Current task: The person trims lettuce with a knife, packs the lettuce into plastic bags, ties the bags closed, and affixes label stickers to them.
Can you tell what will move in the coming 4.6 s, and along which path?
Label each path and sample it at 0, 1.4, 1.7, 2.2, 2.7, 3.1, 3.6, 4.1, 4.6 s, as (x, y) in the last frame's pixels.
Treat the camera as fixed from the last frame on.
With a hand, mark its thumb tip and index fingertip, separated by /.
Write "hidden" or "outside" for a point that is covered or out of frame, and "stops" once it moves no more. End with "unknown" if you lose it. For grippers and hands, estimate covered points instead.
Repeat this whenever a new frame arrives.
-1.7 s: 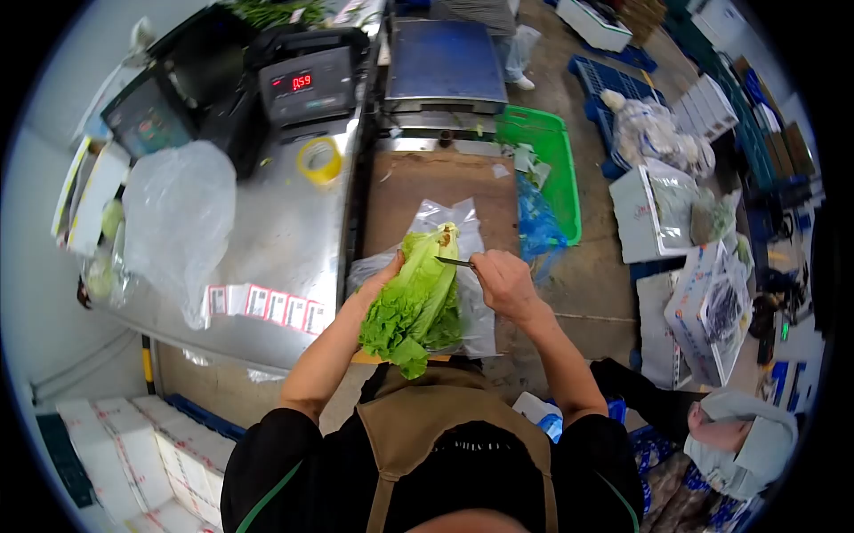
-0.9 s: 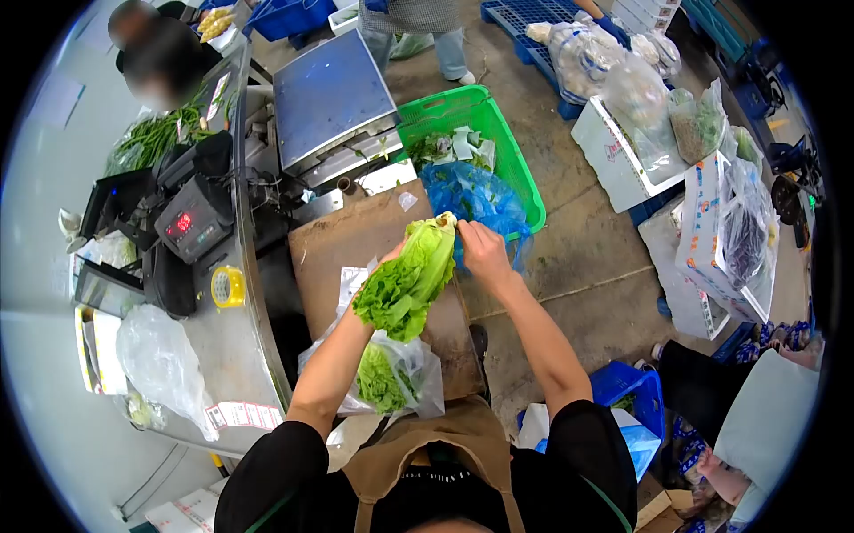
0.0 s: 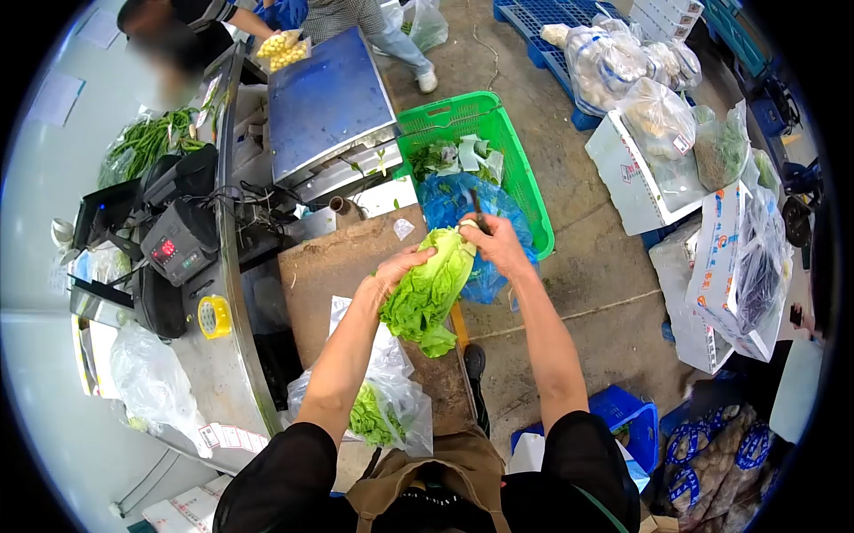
small dark knife: (478, 212) (213, 410) stops
clear plastic bag: (374, 373) (374, 373) (374, 373) (374, 373) (331, 429) (339, 400) (339, 400) (339, 400) (361, 375)
green lettuce head: (430, 289) (235, 435) (268, 447) (358, 476) (439, 511) (419, 523) (393, 478) (400, 487) (425, 494)
green lettuce head: (374, 413) (374, 413) (374, 413) (374, 413) (374, 413) (375, 410) (385, 406) (366, 463) (381, 472)
left hand: (436, 248)/(446, 248) (215, 453)/(194, 427) (239, 452)/(229, 408) (300, 470)/(312, 458) (347, 472)/(349, 456) (368, 414)/(346, 397) (375, 409)/(357, 392) (360, 477)/(341, 447) (325, 411)/(312, 415)
right hand: (463, 229)/(463, 226) (217, 379)/(221, 365) (257, 415)/(258, 387) (365, 457)/(330, 439) (453, 494)/(424, 481) (442, 525)/(422, 498) (400, 476)/(395, 447) (387, 479)/(379, 450) (399, 481)/(389, 463)

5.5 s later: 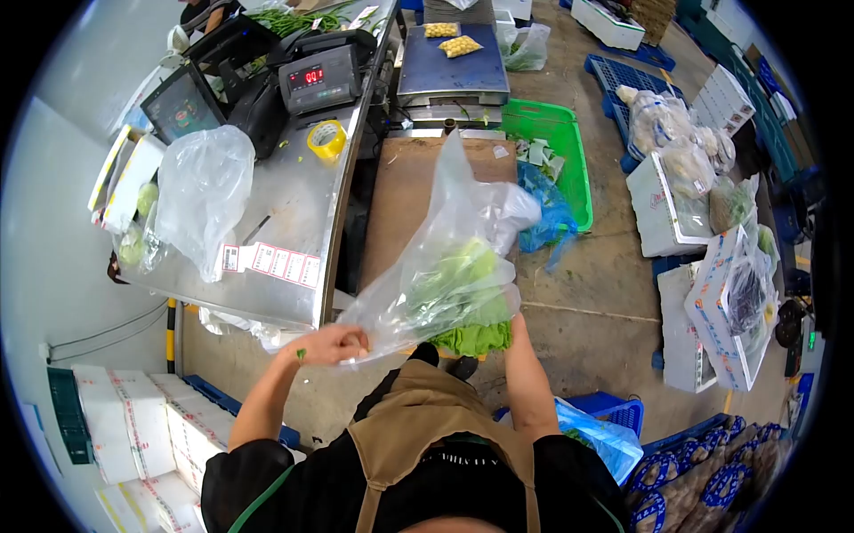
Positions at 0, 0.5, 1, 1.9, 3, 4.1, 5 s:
clear plastic bag: (438, 260) (422, 273) (466, 266) (481, 285) (428, 233) (451, 235) (468, 252)
green lettuce head: (478, 304) (468, 324) (509, 307) (524, 266) (470, 244) (463, 256) hidden
green lettuce head: (438, 290) (431, 310) (465, 291) (494, 257) (451, 238) (450, 212) hidden
left hand: (363, 353)/(362, 350) (382, 251)/(378, 250) (425, 328)/(421, 315) (395, 402)/(408, 396) (320, 176)/(345, 168) (378, 147)/(391, 152) (479, 233)/(487, 228)
right hand: (500, 258)/(479, 251) (498, 261)/(477, 250) (531, 271)/(513, 258) (555, 263)/(536, 246) (477, 220)/(493, 217) (470, 223)/(473, 210) (466, 265)/(469, 257)

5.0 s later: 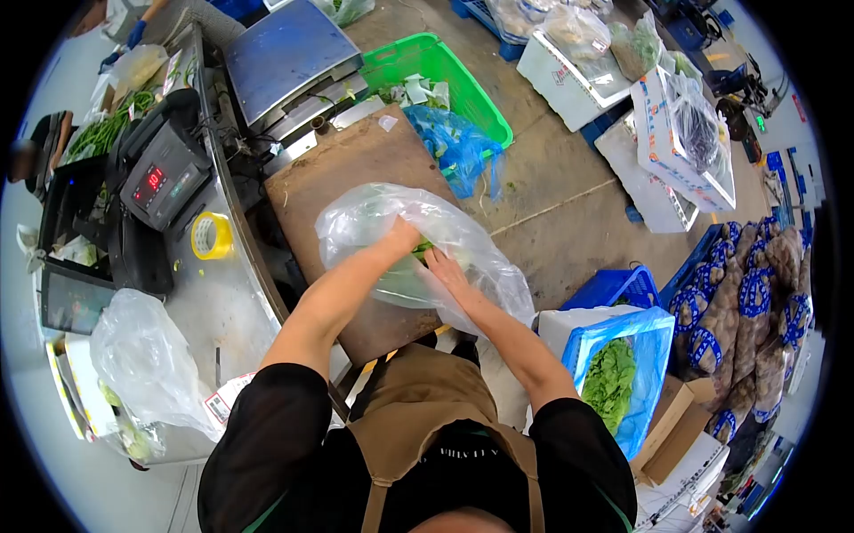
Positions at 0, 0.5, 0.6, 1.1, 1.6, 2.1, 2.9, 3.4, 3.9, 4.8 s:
clear plastic bag: (420, 251) (418, 247) (419, 247) (391, 234) (409, 242) (457, 270) (410, 251) (411, 252) (411, 258) (394, 238)
green lettuce head: hidden hidden hidden (609, 415) (590, 417) (577, 418) (588, 412) (667, 400) (424, 242) (395, 247)
left hand: (423, 233)/(427, 221) (431, 220)/(429, 213) (428, 215)/(425, 208) (409, 222)/(410, 199) (468, 277)/(465, 258) (549, 338)/(547, 327) (506, 339)/(494, 334) (459, 273)/(454, 262) (451, 269)/(447, 252) (336, 260)/(326, 241)
right hand: (427, 266)/(425, 255) (421, 281)/(417, 266) (418, 275)/(416, 263) (439, 297)/(439, 284) (574, 417)/(576, 422) (570, 421)/(561, 422) (579, 417)/(572, 416) (657, 416)/(651, 399) (429, 281)/(425, 247) (431, 256)/(428, 227)

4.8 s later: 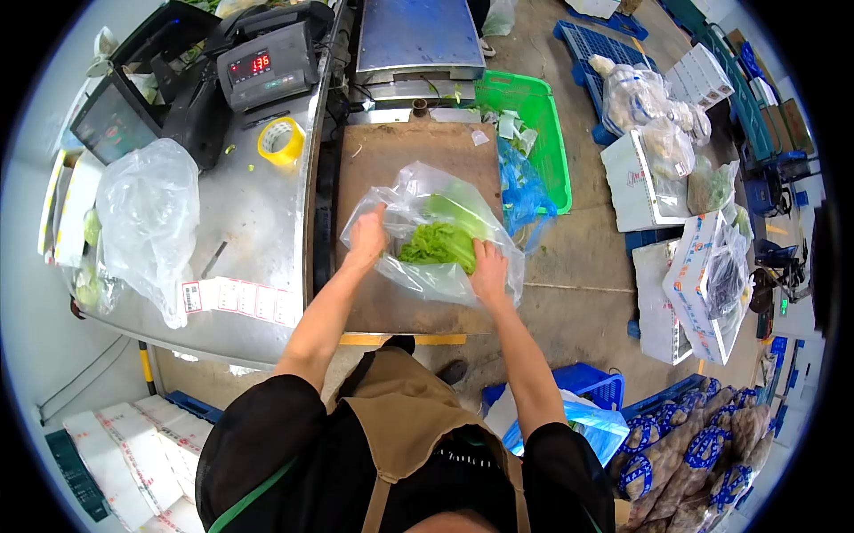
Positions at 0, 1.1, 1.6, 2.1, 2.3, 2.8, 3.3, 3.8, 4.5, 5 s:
clear plastic bag: (434, 237) (449, 247) (427, 233) (498, 311) (498, 311) (498, 311) (498, 311) (470, 279) (437, 260) (375, 217)
green lettuce head: (442, 241) (452, 265) (470, 248) (470, 248) (470, 248) (470, 248) (470, 248) (470, 248) hidden hidden
green lettuce head: hidden hidden hidden (548, 498) (538, 491) (543, 496) (539, 502) (610, 504) (441, 236) (414, 240)
left hand: (383, 224)/(384, 204) (355, 193)/(361, 192) (347, 189)/(350, 178) (593, 368)/(602, 345) (590, 411)/(600, 399) (572, 431)/(578, 426) (566, 429)/(575, 422) (428, 270)/(458, 223) (419, 314)/(438, 298) (302, 190)/(309, 148)
right hand: (465, 266)/(476, 240) (469, 260)/(486, 243) (567, 383)/(576, 373) (554, 492)/(550, 499) (556, 487)/(546, 494) (554, 491)/(547, 497) (547, 496)/(544, 499) (611, 510)/(627, 519) (403, 238)/(408, 224) (366, 165)/(372, 156)

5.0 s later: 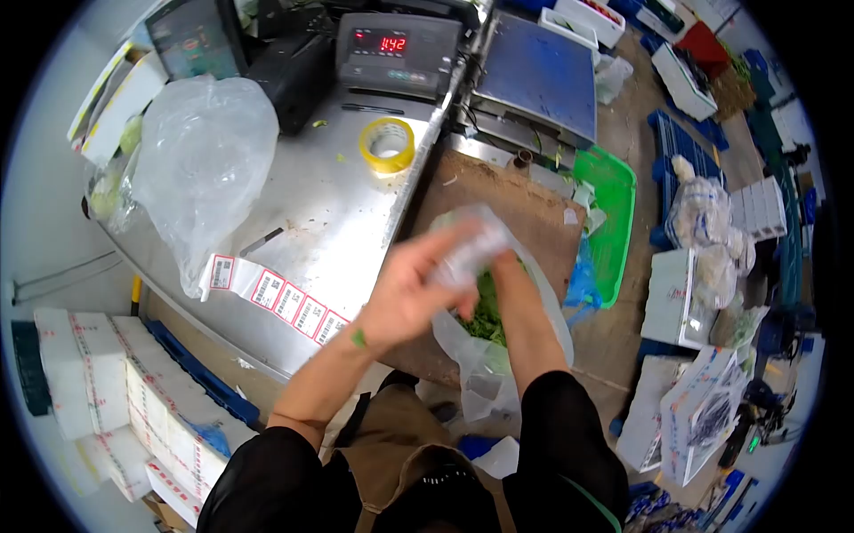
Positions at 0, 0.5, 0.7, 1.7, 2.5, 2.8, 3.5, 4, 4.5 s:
clear plastic bag: (496, 309) (521, 355) (495, 374) (470, 326) (495, 388) (499, 374) (485, 414) (487, 360) (519, 326)
green lettuce head: hidden hidden hidden outside outside outside (494, 459) (491, 324) (525, 318)
left hand: (470, 285)/(489, 229) (510, 282)/(523, 233) (503, 265)/(509, 245) (484, 271)/(476, 279) (517, 401)/(508, 397) (498, 372)/(502, 370) (532, 438)/(549, 398) (459, 380)/(481, 372) (499, 237)/(511, 255)
right hand: (467, 211)/(475, 202) (479, 381)/(474, 371) (540, 414)/(536, 409) outside outside outside (510, 441)/(526, 401) (497, 263)/(494, 255) (568, 341)/(578, 327)

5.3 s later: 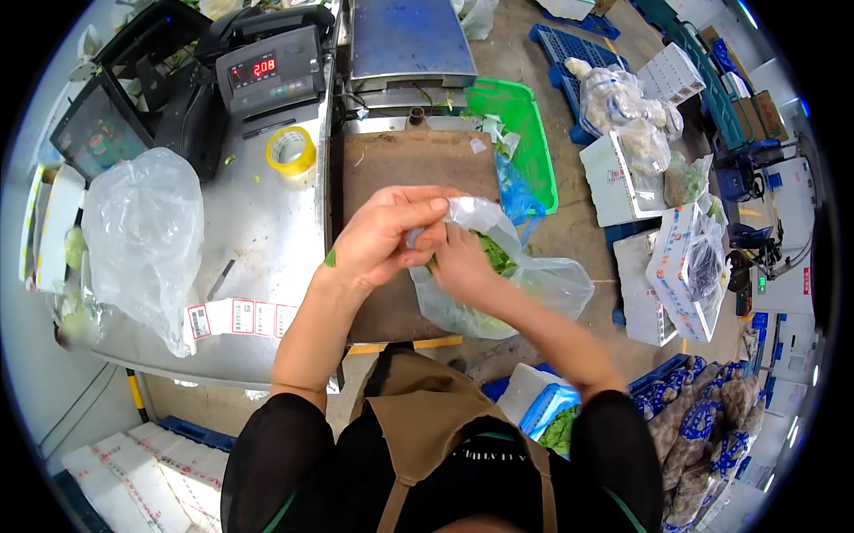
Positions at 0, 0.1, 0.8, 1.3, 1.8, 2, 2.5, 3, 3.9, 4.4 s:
clear plastic bag: (491, 273) (494, 266) (482, 234) (500, 239) (474, 280) (472, 283) (444, 276) (502, 320) (483, 340) (472, 297)
green lettuce head: (488, 256) (487, 254) (471, 255) (462, 246) (433, 243) (433, 243) (433, 243) (433, 243) hidden hidden
green lettuce head: hidden hidden hidden hidden (570, 432) (570, 432) (562, 431) (616, 430) (467, 279) (438, 275)
left hand: (445, 200)/(466, 199) (431, 199)/(454, 196) (409, 169)/(435, 169) (426, 167)/(440, 166) (380, 164)/(385, 171) (373, 161)/(370, 184) (390, 209)/(393, 223) (457, 270)/(450, 288) (428, 277)/(432, 298) (387, 210)/(403, 201)
right hand: (437, 258)/(435, 231) (438, 247)/(438, 224) (507, 238)/(526, 219) (493, 213)/(497, 216) (504, 403)/(507, 394) (588, 420)/(599, 411) (576, 437)/(563, 449) (618, 437)/(623, 446) (394, 258)/(395, 247) (408, 276)/(415, 246)

